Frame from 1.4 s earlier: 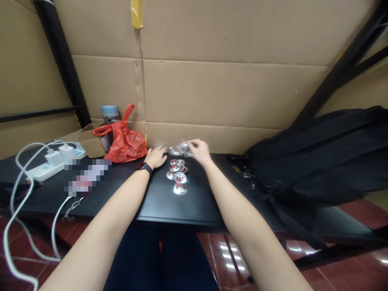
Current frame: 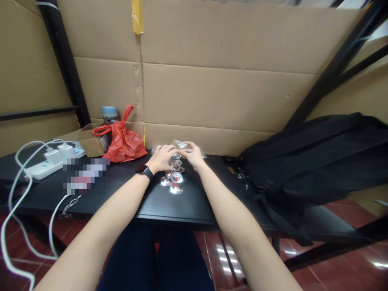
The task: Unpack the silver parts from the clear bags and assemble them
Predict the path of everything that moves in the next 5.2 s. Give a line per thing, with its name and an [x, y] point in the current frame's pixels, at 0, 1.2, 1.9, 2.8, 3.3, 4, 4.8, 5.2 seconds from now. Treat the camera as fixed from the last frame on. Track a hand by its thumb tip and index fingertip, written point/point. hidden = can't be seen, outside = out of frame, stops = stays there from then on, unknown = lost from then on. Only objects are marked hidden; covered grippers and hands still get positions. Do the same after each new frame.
clear plastic bag: [179, 145] [159, 146] hidden hidden hidden hidden hidden hidden
clear plastic bag: hidden [188, 152] [188, 152] [188, 152] [181, 152] [173, 157] [174, 145] [175, 148]
left hand: [199, 165]/[206, 154] [182, 152]/[185, 152] [188, 151]/[189, 151] [186, 154]/[186, 150] [190, 152]/[192, 154] [200, 169]/[201, 162] [196, 151]/[197, 155] [196, 154]/[195, 161]
right hand: [204, 152]/[208, 145] [211, 152]/[211, 148] [217, 155]/[214, 150] [224, 159]/[222, 155] [206, 154]/[211, 154] [202, 151]/[202, 154] [203, 151]/[207, 146] [205, 151]/[209, 149]

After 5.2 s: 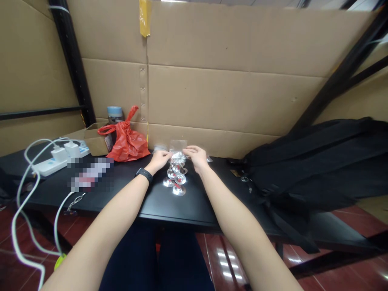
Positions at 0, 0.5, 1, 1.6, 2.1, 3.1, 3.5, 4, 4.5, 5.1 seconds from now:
clear plastic bag: [178, 148] [177, 147] [159, 147] [163, 145] hidden hidden hidden hidden hidden hidden
clear plastic bag: hidden hidden [188, 154] [191, 152] [194, 154] [179, 152] stops
left hand: [199, 154]/[198, 161] [200, 161]/[205, 155] [184, 153]/[187, 153] [194, 154]/[192, 154] [193, 155]/[193, 151] [202, 165]/[203, 154] [203, 154]/[203, 155] [198, 151]/[198, 145] [197, 154]/[197, 142] [192, 159]/[201, 153]
right hand: [208, 151]/[212, 150] [206, 154]/[209, 152] [218, 156]/[215, 155] [215, 161]/[214, 156] [220, 157]/[219, 156] [207, 149]/[207, 152] [208, 147]/[206, 150] [206, 151]/[211, 143] [206, 154]/[206, 150] [209, 157]/[207, 148]

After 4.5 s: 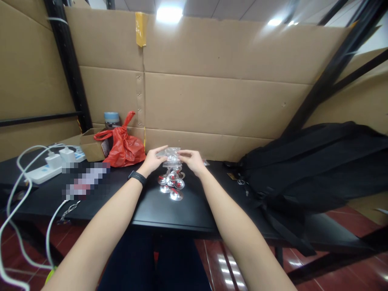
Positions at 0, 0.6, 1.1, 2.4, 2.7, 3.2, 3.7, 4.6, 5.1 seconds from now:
clear plastic bag: [172, 154] [175, 156] [175, 149] [164, 149] [163, 149] hidden hidden hidden hidden
clear plastic bag: [206, 162] [206, 162] [206, 162] [202, 158] [196, 160] [176, 158] [175, 159] [176, 148] [163, 153]
left hand: [194, 159]/[194, 147] [189, 163]/[198, 157] [197, 165]/[201, 153] [188, 155]/[187, 158] [186, 159]/[189, 154] [192, 156]/[193, 158] [199, 165]/[198, 164] [198, 162]/[202, 158] [184, 158]/[187, 159]
right hand: [203, 158]/[203, 154] [206, 162]/[204, 152] [201, 156]/[202, 145] [229, 167]/[224, 161] [223, 165]/[222, 162] [204, 159]/[208, 159] [202, 155]/[204, 159] [201, 155]/[207, 149] [205, 158]/[203, 157]

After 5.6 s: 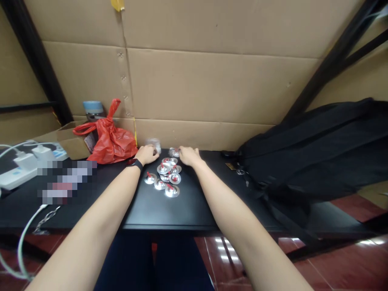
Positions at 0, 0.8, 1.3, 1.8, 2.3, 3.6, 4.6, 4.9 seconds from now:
clear plastic bag: [175, 152] [174, 146] [166, 156] [165, 147] [170, 145] [155, 145] hidden hidden
left hand: [185, 155]/[184, 155] [183, 149]/[185, 151] [194, 164]/[195, 157] [192, 153]/[194, 154] [186, 151]/[189, 148] [181, 149]/[181, 151] [185, 157]/[186, 157] [190, 156]/[189, 155]
right hand: [204, 154]/[203, 153] [205, 144]/[208, 145] [196, 147]/[195, 150] [196, 150]/[196, 145] [200, 147]/[204, 145] [198, 158]/[194, 156] [190, 161]/[189, 153] [187, 155]/[188, 149]

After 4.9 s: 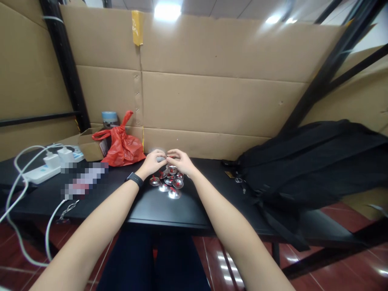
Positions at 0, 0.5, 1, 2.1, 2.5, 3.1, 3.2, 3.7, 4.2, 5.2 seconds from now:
silver disc with red piece: [166, 158] [180, 158] hidden hidden hidden hidden hidden hidden hidden hidden
silver disc with red piece: hidden [163, 175] [162, 176] [166, 159] [189, 167] hidden hidden hidden hidden hidden
silver disc with red piece: hidden hidden hidden hidden hidden [174, 169] [174, 169] [173, 161] [189, 164] hidden
left hand: [194, 160]/[194, 160] [183, 163]/[184, 164] [183, 178]/[184, 177] [192, 159]/[191, 161] [180, 166]/[180, 167] [196, 168]/[198, 168] [198, 169]/[199, 169] [197, 163]/[198, 164] [183, 167]/[183, 168] [196, 164]/[196, 166]
right hand: [193, 160]/[194, 154] [202, 162]/[202, 158] [205, 166]/[204, 163] [190, 158]/[194, 159] [209, 165]/[212, 161] [214, 171]/[214, 168] [214, 170]/[215, 168] [200, 166]/[199, 159] [212, 166]/[212, 159] [198, 165]/[197, 158]

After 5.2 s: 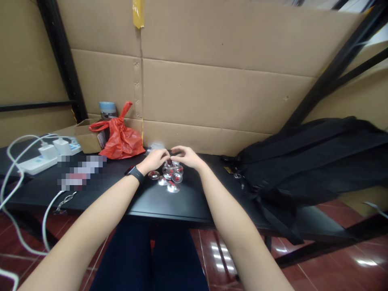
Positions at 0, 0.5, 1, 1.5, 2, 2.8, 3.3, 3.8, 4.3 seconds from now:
silver disc with red piece: [170, 157] [169, 153] [190, 162] hidden hidden hidden hidden hidden hidden
silver disc with red piece: [154, 175] [154, 175] [154, 175] [156, 170] [169, 156] [166, 150] [184, 155] hidden hidden
silver disc with red piece: hidden hidden hidden hidden hidden hidden hidden [171, 168] [170, 155]
left hand: [195, 158]/[196, 160] [193, 153]/[192, 155] [183, 162]/[183, 163] [183, 168]/[184, 168] [192, 157]/[192, 155] [193, 153]/[189, 150] [182, 163]/[184, 160] [198, 171]/[198, 172] [197, 158]/[197, 158]
right hand: [197, 159]/[197, 152] [196, 156]/[195, 149] [213, 166]/[215, 161] [197, 161]/[198, 156] [189, 166]/[190, 159] [190, 151]/[193, 147] [206, 158]/[208, 154] [214, 166]/[216, 163] [196, 155]/[196, 151]

